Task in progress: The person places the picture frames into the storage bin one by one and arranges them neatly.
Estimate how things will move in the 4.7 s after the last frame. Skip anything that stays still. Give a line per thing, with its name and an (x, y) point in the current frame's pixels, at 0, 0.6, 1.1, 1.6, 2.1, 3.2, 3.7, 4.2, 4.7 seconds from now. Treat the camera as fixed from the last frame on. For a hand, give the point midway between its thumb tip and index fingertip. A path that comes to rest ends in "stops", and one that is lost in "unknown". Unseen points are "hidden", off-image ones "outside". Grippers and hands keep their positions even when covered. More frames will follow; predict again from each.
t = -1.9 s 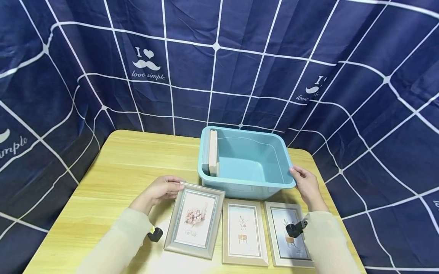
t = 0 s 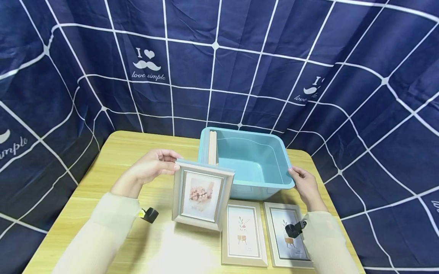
silver-gray picture frame with flower print: (202, 195) (228, 162) (246, 140) (246, 138) (237, 144) (227, 151) (223, 151) stops
left hand: (185, 165) (203, 135) (219, 124) (230, 131) (228, 145) (229, 164) (229, 166) stops

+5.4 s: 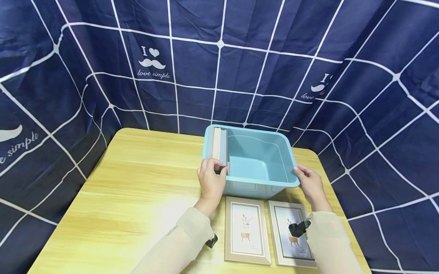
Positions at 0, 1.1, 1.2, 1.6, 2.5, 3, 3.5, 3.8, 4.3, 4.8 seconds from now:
left hand: (231, 166) (221, 158) (219, 157) (210, 156) stops
right hand: (303, 166) (304, 167) (304, 167) (304, 167) (304, 166) (304, 166) (303, 166) (304, 166) (310, 164) (315, 173)

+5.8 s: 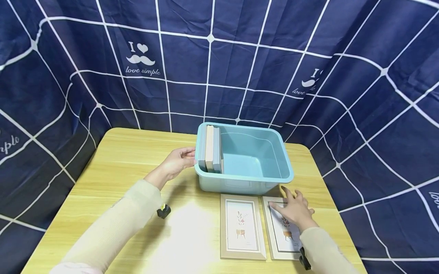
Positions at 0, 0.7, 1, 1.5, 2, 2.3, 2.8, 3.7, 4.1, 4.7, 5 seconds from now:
white picture frame with plant print: (287, 228) (287, 228) (287, 228) (287, 228) (285, 229) (285, 229) (285, 228) (289, 225) (293, 222) (298, 218) (302, 212)

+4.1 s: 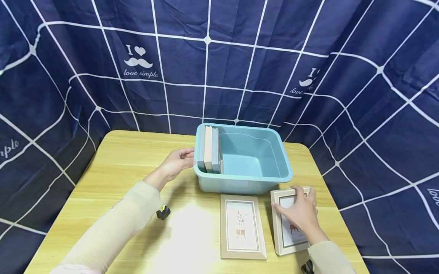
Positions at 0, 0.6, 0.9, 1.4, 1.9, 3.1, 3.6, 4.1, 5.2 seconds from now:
white picture frame with plant print: (293, 221) (297, 216) (301, 210) (311, 197) (327, 177) (299, 145) (269, 141) (253, 148) (231, 155)
right hand: (291, 196) (296, 196) (302, 194) (318, 186) (337, 171) (310, 146) (279, 145) (262, 150) (237, 161)

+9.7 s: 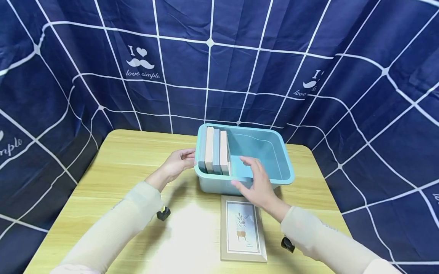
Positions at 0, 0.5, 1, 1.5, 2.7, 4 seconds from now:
right hand: (242, 170) (234, 195) (235, 203) (238, 204) stops

